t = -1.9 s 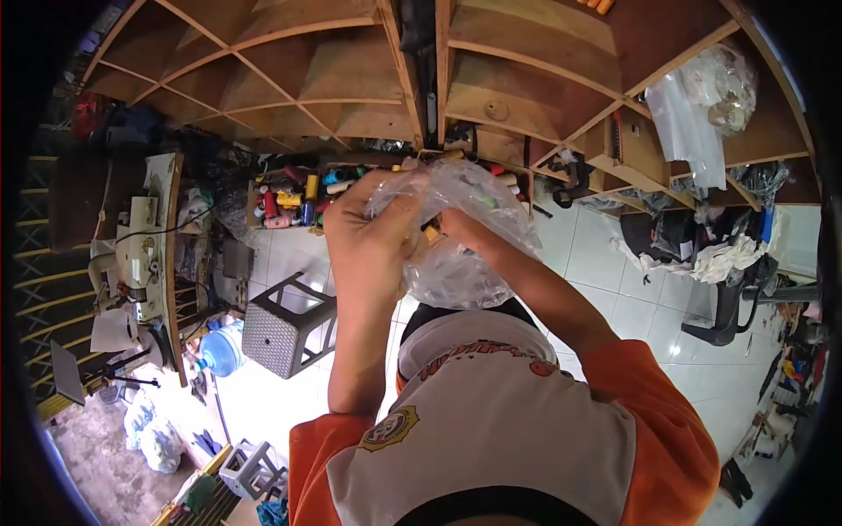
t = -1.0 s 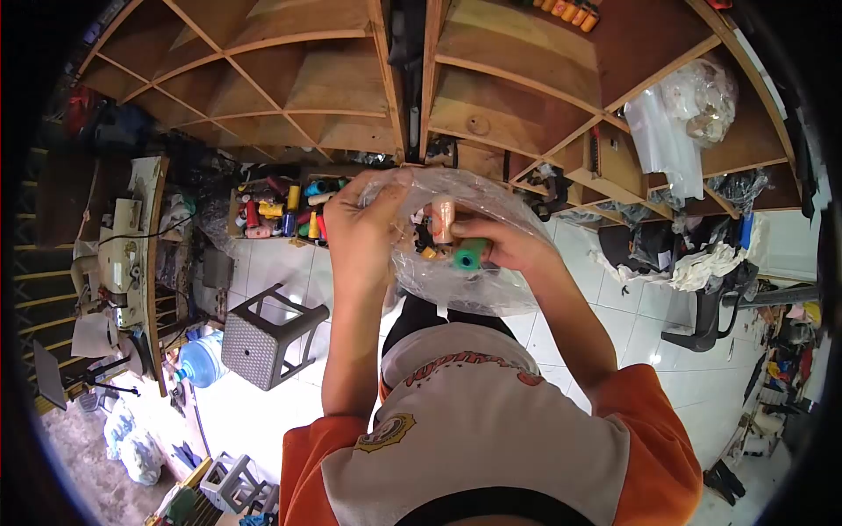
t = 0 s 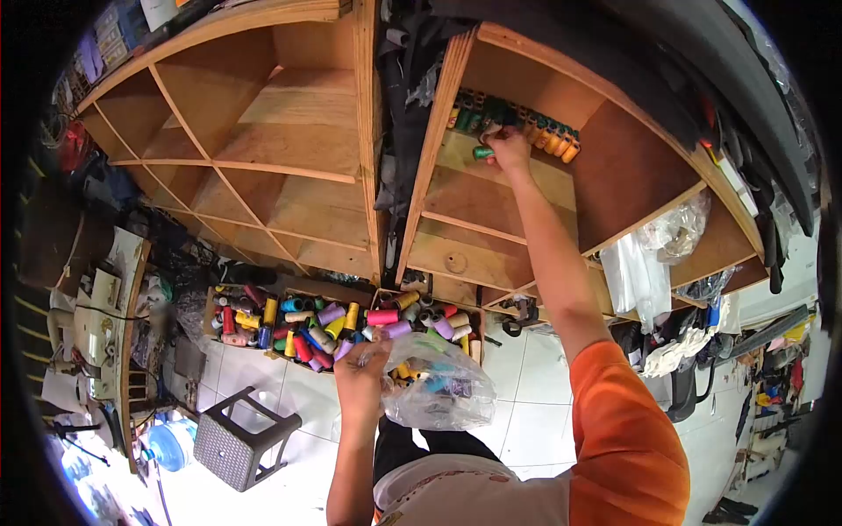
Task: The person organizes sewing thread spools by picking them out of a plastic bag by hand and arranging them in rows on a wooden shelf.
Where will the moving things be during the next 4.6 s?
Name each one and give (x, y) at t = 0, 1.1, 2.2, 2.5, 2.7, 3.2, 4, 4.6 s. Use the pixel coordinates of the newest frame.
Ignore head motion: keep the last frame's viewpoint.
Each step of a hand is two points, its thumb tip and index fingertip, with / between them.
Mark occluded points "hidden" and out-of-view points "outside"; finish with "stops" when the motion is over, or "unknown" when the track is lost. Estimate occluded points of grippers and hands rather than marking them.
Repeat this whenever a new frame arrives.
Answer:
clear plastic bag: (438, 384) (426, 377) (428, 371) (426, 371) (421, 372) (418, 373) (472, 428) (475, 463)
green thread spool: (483, 153) (486, 148) (515, 152) (501, 132) (497, 130) (497, 131) hidden hidden
left hand: (384, 347)/(389, 347) (369, 346)/(372, 346) (369, 338)/(374, 337) (369, 341)/(373, 338) (363, 341)/(366, 339) (361, 341)/(365, 341) (433, 387)/(432, 382) (428, 435)/(428, 431)
right hand: (486, 136)/(493, 138) (488, 126)/(492, 141) (501, 157)/(520, 148) (496, 135)/(512, 132) (500, 141)/(505, 133) (499, 139)/(503, 135) (411, 395)/(398, 381) (388, 385)/(380, 367)

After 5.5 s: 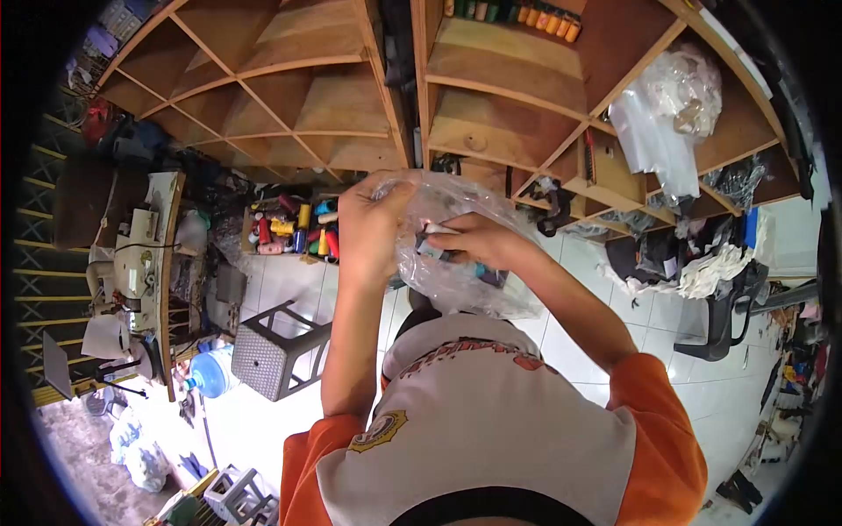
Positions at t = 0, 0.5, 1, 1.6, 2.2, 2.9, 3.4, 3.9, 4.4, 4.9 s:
clear plastic bag: (463, 246) (476, 216) (447, 206) (402, 199) (416, 194) (418, 195) (414, 192) (420, 202) (421, 194) (430, 194)
dark thin thread spool: (428, 245) (535, 115) (513, 22) (506, 18) (507, 20) (501, 15) stops
white thread spool: (439, 230) (546, 102) (530, 21) (517, 15) stops
left hand: (412, 182)/(417, 182) (424, 163)/(427, 148) (399, 165)/(402, 155) (360, 170)/(365, 170) (368, 166)/(371, 168) (373, 170)/(375, 170) (369, 167)/(372, 169) (372, 176)/(374, 175) (370, 162)/(377, 163) (379, 137)/(388, 144)
right hand: (433, 234)/(426, 239) (558, 109)/(531, 103) (520, 21)/(518, 23) (505, 16)/(519, 11) (507, 17)/(515, 20) (510, 16)/(520, 17) (509, 16)/(516, 16) (511, 21)/(518, 21) (501, 78)/(481, 79) (397, 246)/(384, 239)

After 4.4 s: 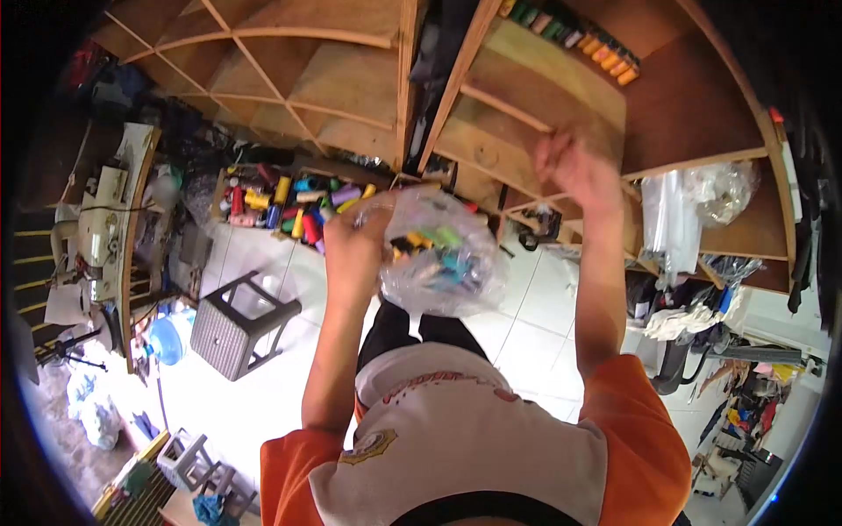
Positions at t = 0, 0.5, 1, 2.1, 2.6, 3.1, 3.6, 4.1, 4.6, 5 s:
clear plastic bag: (439, 256) (468, 302) (441, 323) (487, 310) (467, 306) (480, 260) (438, 235) (428, 224) (442, 233) (437, 236)
green thread spool: hidden hidden hidden hidden hidden (599, 126) (588, 41) (582, 44) stops
orange thread spool: hidden hidden hidden hidden hidden (660, 166) (602, 43) (597, 41) (597, 59) (599, 56)
left hand: (385, 204)/(391, 201) (425, 229)/(428, 224) (421, 241)/(415, 247) (498, 239)/(499, 223) (431, 227)/(440, 219) (444, 186)/(451, 184) (380, 181)/(391, 183) (372, 179)/(382, 180) (383, 186)/(394, 183) (379, 191)/(390, 188)
right hand: (574, 148)/(551, 141) (388, 273)/(374, 262) (374, 304)/(362, 293) (395, 280)/(388, 269) (390, 284)/(385, 271) (616, 123)/(613, 111) (587, 37)/(598, 33) (581, 41)/(598, 36) (594, 57)/(610, 54) (594, 59)/(609, 59)

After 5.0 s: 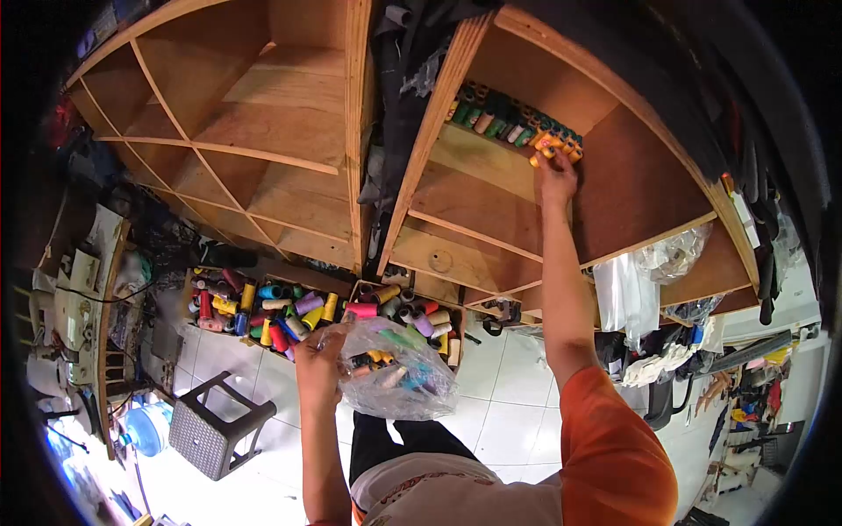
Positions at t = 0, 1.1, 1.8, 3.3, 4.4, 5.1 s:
clear plastic bag: (397, 371) (399, 373) (424, 418) (402, 433) (440, 405) (432, 373)
green thread spool: hidden hidden hidden (390, 403) (440, 344) (482, 332)
green thread spool: hidden hidden hidden (369, 403) (417, 326) (373, 319)
green thread spool: hidden hidden hidden (395, 418) (403, 339) (391, 348)
left hand: (340, 334)/(350, 328) (350, 327)/(356, 327) (397, 364)/(396, 359) (352, 376)/(357, 356) (426, 341)/(413, 322) (357, 316)/(373, 323)
right hand: (537, 152)/(552, 148) (510, 271)/(485, 262) (360, 399)/(344, 392) (383, 419)/(374, 397) (423, 364)/(433, 337) (487, 310)/(475, 300)

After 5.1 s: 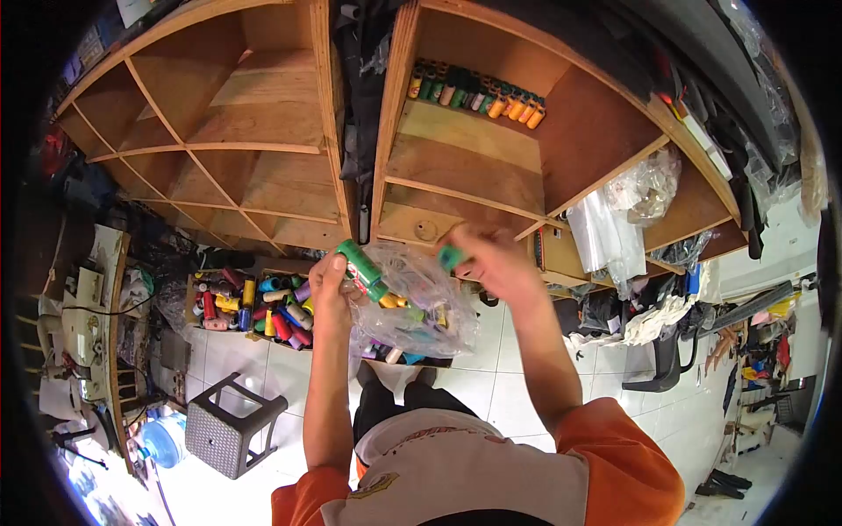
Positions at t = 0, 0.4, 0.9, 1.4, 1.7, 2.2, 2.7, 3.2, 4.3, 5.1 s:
clear plastic bag: (412, 302) (412, 308) (392, 303) (392, 305) (397, 303) (412, 301) (409, 303) (403, 304) (434, 278) (411, 303)
green thread spool: (451, 258) (521, 135) (514, 111) (508, 110) stops
green thread spool: (354, 258) (362, 269) (346, 280) (345, 280) (354, 277) (419, 237) (525, 121) (519, 115) stops
green thread spool: (372, 283) (376, 293) (361, 299) (359, 299) (368, 295) (391, 282) (387, 285) (380, 288) (504, 155) (526, 121)
left hand: (339, 253)/(356, 263) (346, 264)/(364, 267) (331, 282)/(351, 282) (330, 280)/(348, 281) (339, 277)/(354, 284) (373, 259)/(381, 268) (372, 266)/(376, 274) (363, 269)/(368, 275) (406, 242)/(396, 228) (381, 263)/(381, 262)
right hand: (452, 237)/(443, 234) (525, 125)/(523, 126) (507, 112)/(519, 109) (504, 115)/(514, 121) (476, 141)/(473, 146) (433, 228)/(419, 230) (520, 120)/(533, 125) (514, 117)/(527, 121) (503, 160)/(503, 158) (524, 125)/(530, 125)

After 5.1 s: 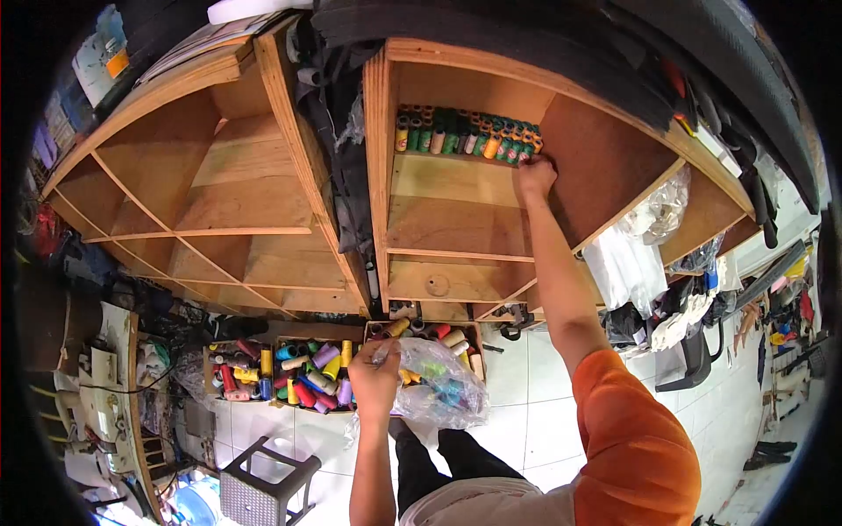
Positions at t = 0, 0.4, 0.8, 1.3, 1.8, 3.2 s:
clear plastic bag: (434, 384) (429, 383) (446, 398) (460, 461) (472, 478) (478, 453)
left hand: (396, 347)/(396, 345) (388, 344)/(388, 343) (402, 358)/(402, 352) (432, 413)/(428, 400) (456, 432)/(452, 417) (441, 405)/(436, 383)
right hand: (523, 160)/(528, 160) (525, 178)/(528, 177) (429, 393)/(415, 386) (397, 387)/(395, 377) (405, 424)/(401, 405) (563, 381)/(531, 381)

